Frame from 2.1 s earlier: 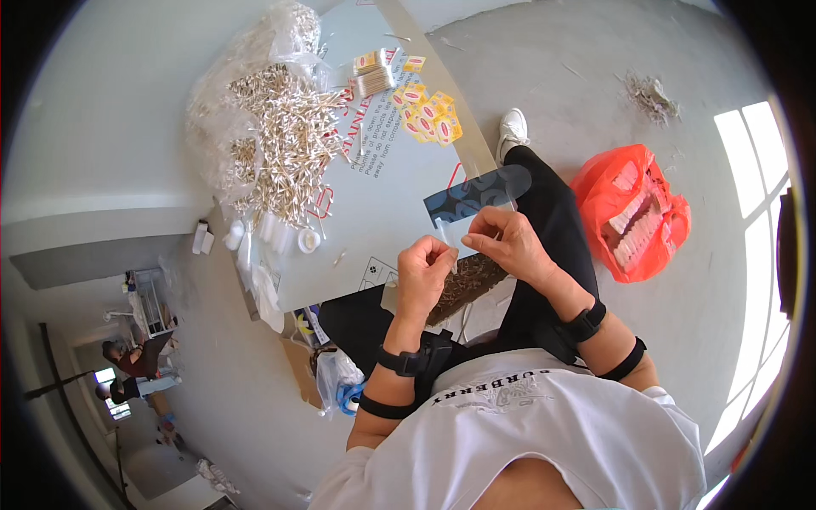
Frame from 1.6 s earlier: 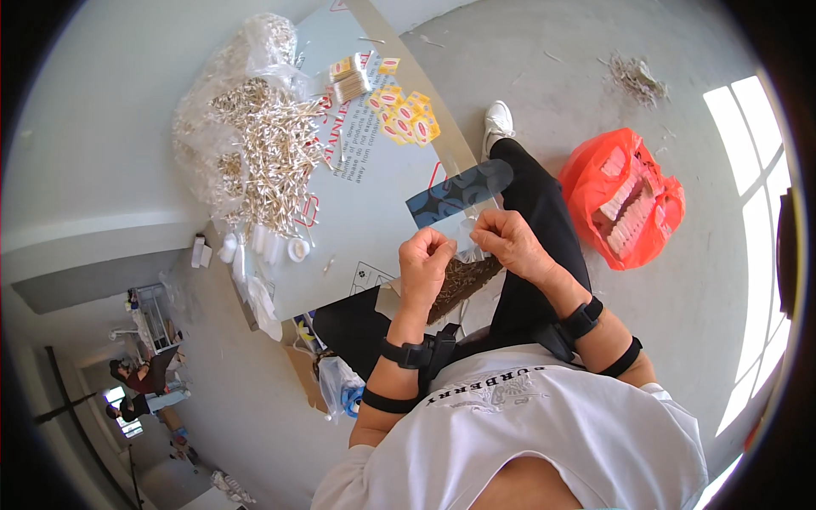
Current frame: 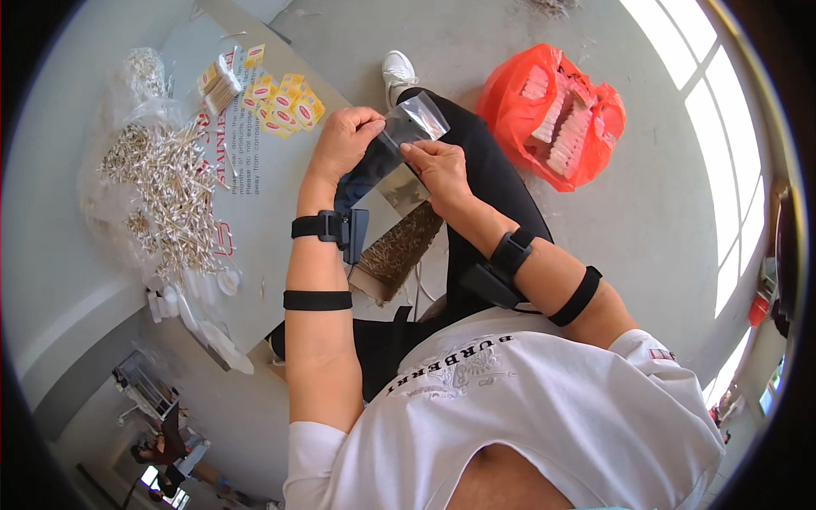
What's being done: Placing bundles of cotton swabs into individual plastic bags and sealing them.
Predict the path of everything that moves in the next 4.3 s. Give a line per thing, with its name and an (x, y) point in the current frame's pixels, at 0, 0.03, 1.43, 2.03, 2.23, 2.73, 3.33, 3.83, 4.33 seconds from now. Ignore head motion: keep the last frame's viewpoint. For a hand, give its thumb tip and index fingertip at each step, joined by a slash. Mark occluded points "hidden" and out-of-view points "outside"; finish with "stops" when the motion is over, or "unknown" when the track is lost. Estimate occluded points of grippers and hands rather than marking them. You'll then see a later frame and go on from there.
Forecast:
small clear plastic bag: (414, 124) (412, 126) (394, 142) stops
small bunch of cotton swabs: hidden hidden hidden hidden hidden hidden (290, 212) (308, 218) (306, 222)
left hand: (379, 131)/(384, 122) (379, 133)/(382, 125) (331, 280)/(326, 277) (251, 212)/(224, 211) (273, 216)/(243, 206) (289, 233)/(281, 226) (269, 214)/(258, 214) (289, 227)/(285, 223) (257, 232)/(251, 231)
right hand: (399, 146)/(399, 154) (398, 148)/(399, 156) (328, 232)/(331, 227) (347, 284)/(333, 281) (357, 281)/(345, 280) (263, 198)/(255, 191) (306, 218)/(291, 204) (321, 225)/(294, 204) (320, 225)/(297, 203)

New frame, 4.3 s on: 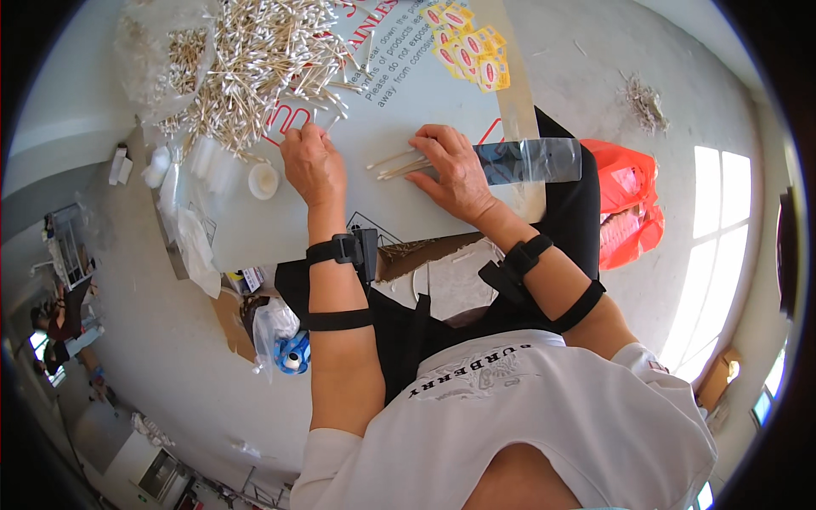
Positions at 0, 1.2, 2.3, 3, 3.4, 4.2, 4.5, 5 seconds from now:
small bunch of cotton swabs: (402, 166) (408, 164) (403, 165) (406, 164) (408, 169) (412, 188) (420, 178) (415, 177)
left hand: (327, 141)/(323, 135) (378, 148)/(378, 145) (380, 168)/(382, 159) (382, 166)/(382, 160) (374, 161)/(376, 155) (392, 150)/(386, 137) (409, 165)/(408, 162) (314, 137)/(295, 139)
right hand: (416, 178)/(415, 143) (400, 109)/(402, 110) (424, 175)/(422, 163) (426, 153)/(427, 146) (441, 155)/(446, 150) (427, 222)/(423, 188) (428, 198)/(426, 171) (423, 164)/(427, 135)

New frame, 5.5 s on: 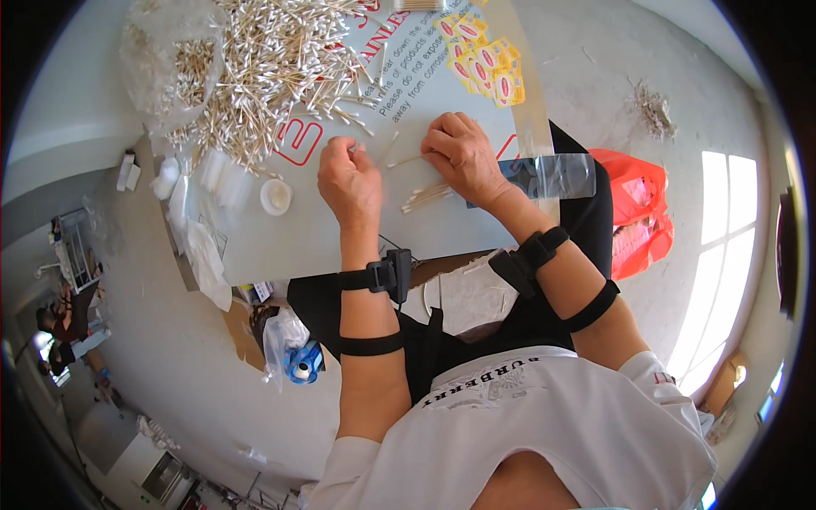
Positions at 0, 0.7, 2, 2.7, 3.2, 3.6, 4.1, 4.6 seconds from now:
left hand: (361, 150)/(355, 142) (385, 132)/(384, 127) (374, 123)/(373, 116) (368, 127)/(367, 121) (364, 128)/(363, 122) (370, 134)/(368, 128) (375, 145)/(371, 138) (372, 132)/(375, 107)
right hand: (430, 154)/(430, 150) (427, 147)/(428, 141) (430, 143)/(431, 138) (389, 130)/(386, 120) (414, 131)/(416, 129) (435, 147)/(437, 142) (371, 101)/(376, 98) (419, 116)/(425, 118)

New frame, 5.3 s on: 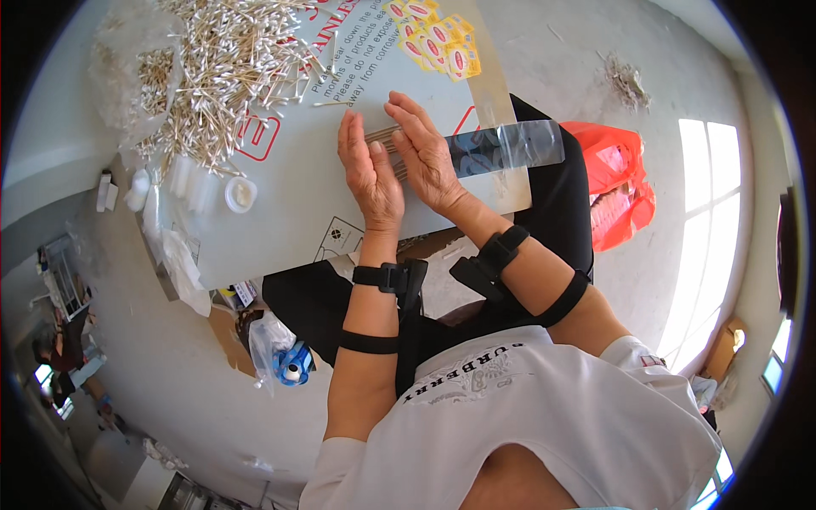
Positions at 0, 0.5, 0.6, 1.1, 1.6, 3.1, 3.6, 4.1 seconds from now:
small bunch of cotton swabs: (388, 153) (394, 149) (399, 156) (394, 155) (399, 154) (405, 151) (408, 155) (416, 159)
left hand: (374, 142)/(355, 115) (417, 173)/(379, 124) (421, 181)/(382, 129) (371, 145)/(338, 115) (354, 136)/(343, 105) (432, 183)/(401, 130) (434, 186)/(400, 130) (436, 189)/(406, 138)
right hand: (398, 132)/(389, 105) (430, 123)/(417, 106) (433, 127)/(419, 109) (429, 125)/(418, 103) (433, 117)/(423, 97) (439, 167)/(444, 165) (421, 178)/(409, 131) (427, 180)/(421, 143)

